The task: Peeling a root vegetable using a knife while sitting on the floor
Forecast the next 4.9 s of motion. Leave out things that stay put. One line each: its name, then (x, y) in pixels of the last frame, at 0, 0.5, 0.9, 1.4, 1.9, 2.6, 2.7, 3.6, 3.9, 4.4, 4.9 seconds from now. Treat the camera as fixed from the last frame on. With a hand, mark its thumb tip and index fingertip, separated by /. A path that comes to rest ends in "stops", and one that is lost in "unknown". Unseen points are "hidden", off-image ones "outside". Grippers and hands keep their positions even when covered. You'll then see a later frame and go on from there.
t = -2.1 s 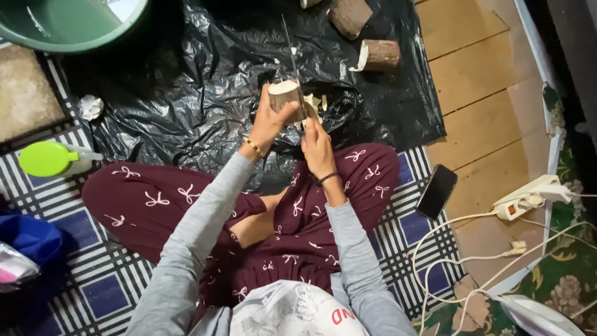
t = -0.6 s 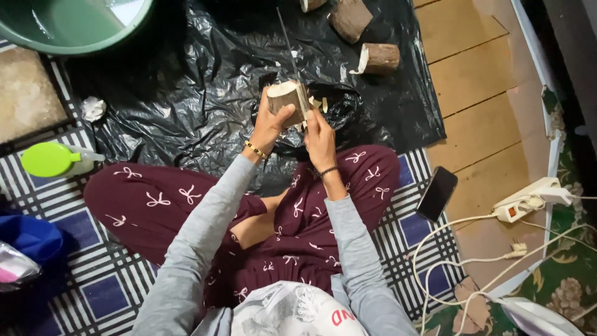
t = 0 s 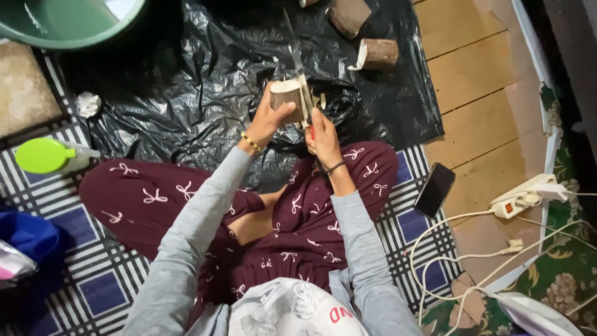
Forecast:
cassava root piece: (287, 101) (286, 98) (321, 83) (325, 91) (311, 97) (331, 115) (329, 115) (322, 111) (324, 106) (300, 102) (300, 106)
kitchen knife with red and black handle: (302, 88) (302, 82) (343, 84) (346, 93) (328, 106) (340, 132) (340, 133) (336, 126) (340, 115) (315, 93) (312, 101)
left hand: (302, 104)/(291, 90) (290, 97)/(287, 83) (300, 123)/(291, 94) (284, 143)/(281, 144) (279, 110)/(243, 79) (242, 101)/(226, 67) (220, 77)/(237, 103) (199, 175)/(197, 163) (221, 170)/(223, 143) (303, 128)/(302, 78) (300, 124)/(301, 87)
right hand: (317, 107)/(308, 132) (315, 107)/(303, 109) (353, 96)/(336, 105) (357, 103)/(342, 135) (343, 109)/(328, 143) (352, 131)/(335, 149) (351, 131)/(334, 151) (348, 123)/(333, 151) (351, 123)/(328, 148) (318, 117)/(322, 102) (317, 126)/(322, 111)

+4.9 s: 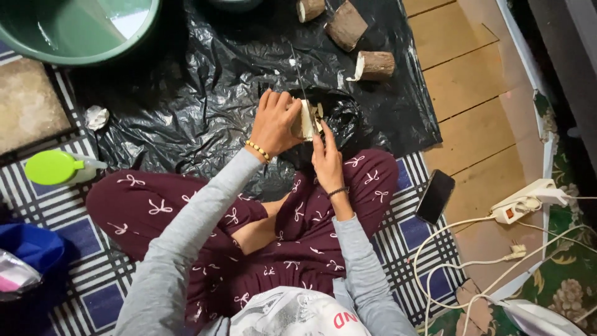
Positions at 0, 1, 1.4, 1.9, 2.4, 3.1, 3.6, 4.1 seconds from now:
kitchen knife with red and black handle: (311, 115) (312, 115) (315, 121) (319, 121) (315, 120) (318, 117) (323, 117) (316, 110)
right hand: (316, 139)/(321, 123) (319, 131)/(308, 136) (323, 129)/(312, 146) (332, 124)/(315, 143) (323, 131)/(307, 153) (324, 126)/(314, 161) (332, 127)/(330, 161) (322, 133)/(322, 122)

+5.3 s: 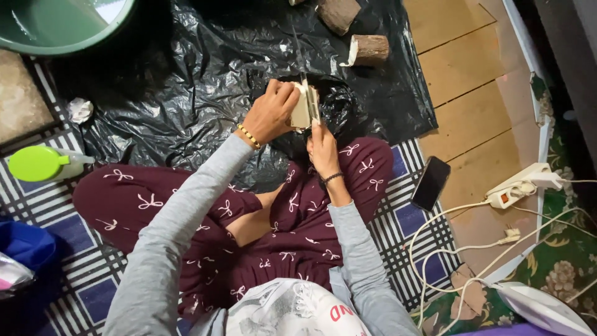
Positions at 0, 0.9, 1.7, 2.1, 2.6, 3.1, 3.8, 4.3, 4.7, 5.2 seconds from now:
kitchen knife with red and black handle: (309, 101) (307, 101) (318, 106) (311, 100) (308, 94) (314, 109) (313, 109) (314, 108) (315, 90) (312, 93)
left hand: (292, 125)/(298, 91) (292, 125)/(294, 90) (297, 123)/(299, 85) (295, 123)/(290, 86) (296, 122)/(293, 85) (296, 126)/(297, 90) (298, 130)/(296, 94) (302, 131)/(291, 90) (305, 133)/(295, 83) (292, 124)/(298, 86)
right hand: (316, 120)/(307, 133) (316, 115)/(305, 125) (329, 109)/(324, 143) (319, 112)/(311, 129) (317, 119)/(312, 113) (320, 126)/(311, 119) (318, 117)/(314, 137) (327, 113)/(322, 143) (322, 113)/(316, 134) (323, 117)/(311, 121)

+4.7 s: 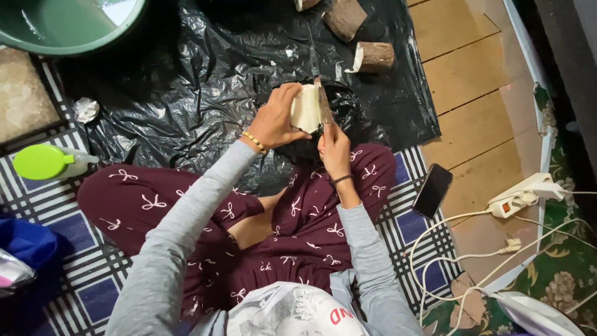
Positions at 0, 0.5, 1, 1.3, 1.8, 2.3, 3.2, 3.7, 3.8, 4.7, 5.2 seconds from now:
cassava root piece: (304, 108) (305, 110) (305, 114) (304, 114) (303, 114) (304, 120) (303, 113) stops
kitchen knife with red and black handle: (320, 96) (317, 98) (324, 110) (322, 111) (315, 110) (312, 113) (318, 110) (318, 103) (313, 101) stops
left hand: (309, 138)/(301, 89) (296, 129)/(304, 91) (300, 134)/(306, 92) (292, 132)/(301, 97) (292, 131)/(302, 96) (290, 131)/(303, 100) (294, 132)/(303, 97) (293, 127)/(298, 88) (301, 134)/(298, 87) (299, 136)/(298, 94) (295, 134)/(297, 94)
right hand: (326, 119)/(320, 140) (327, 123)/(315, 126) (336, 125)/(323, 146) (331, 125)/(320, 142) (329, 137)/(321, 121) (321, 134)/(315, 136) (325, 127)/(319, 141) (326, 120)/(325, 147) (326, 122)/(319, 135) (323, 129)/(309, 126) (316, 128)/(313, 137)

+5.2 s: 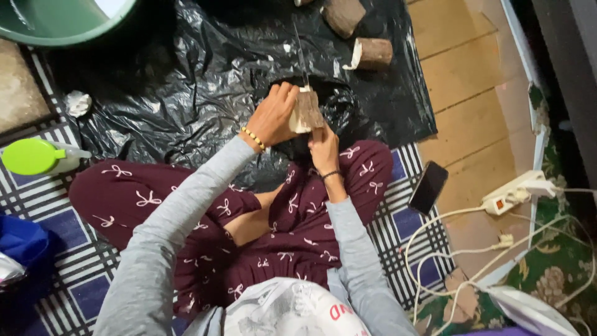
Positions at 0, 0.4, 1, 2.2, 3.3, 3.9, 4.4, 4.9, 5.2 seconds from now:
kitchen knife with red and black handle: (309, 97) (303, 97) (309, 96) (312, 104) (323, 105) (314, 114) (319, 112) (318, 106) (323, 106)
left hand: (293, 132)/(296, 91) (302, 125)/(305, 91) (306, 131)/(302, 88) (297, 136)/(300, 90) (297, 137)/(299, 92) (292, 140)/(301, 96) (298, 140)/(308, 96) (304, 125)/(311, 92) (301, 129)/(294, 87)
right hand: (314, 125)/(312, 134) (315, 126)/(317, 104) (316, 123)/(313, 134) (318, 123)/(311, 137) (336, 112)/(329, 148) (324, 130)/(316, 155) (327, 127)/(321, 155) (329, 115)/(318, 144) (338, 113)/(329, 146)

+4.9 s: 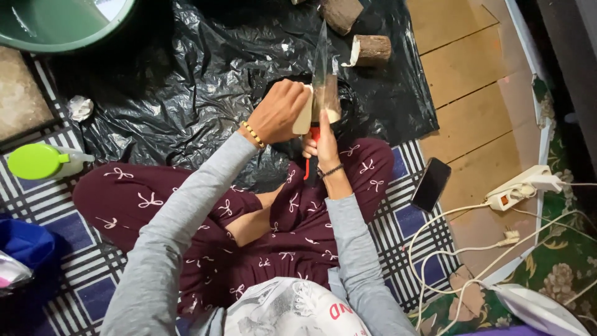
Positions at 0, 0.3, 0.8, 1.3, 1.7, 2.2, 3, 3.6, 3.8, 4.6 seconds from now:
cassava root piece: (299, 109) (290, 105) (282, 100) (283, 102) (280, 107) (292, 98) (295, 107) (297, 107) (298, 107) (301, 106)
kitchen knife with red and black handle: (317, 103) (322, 102) (325, 99) (315, 101) (309, 116) (317, 130) (308, 104) (308, 93) (309, 91) (314, 90)
left hand: (303, 121)/(309, 89) (299, 125)/(292, 83) (291, 123)/(277, 81) (290, 125)/(280, 79) (285, 125)/(277, 87) (300, 121)/(287, 75) (297, 131)/(298, 85) (299, 130)/(297, 88) (301, 125)/(300, 89) (306, 121)/(302, 86)
right hand: (329, 111)/(317, 141) (337, 109)/(328, 143) (341, 105)/(334, 137) (329, 104)/(322, 135) (322, 109)/(314, 132) (330, 128)/(323, 159) (312, 130)/(314, 109) (315, 121)/(306, 121) (314, 116)/(303, 127) (318, 113)/(307, 122)

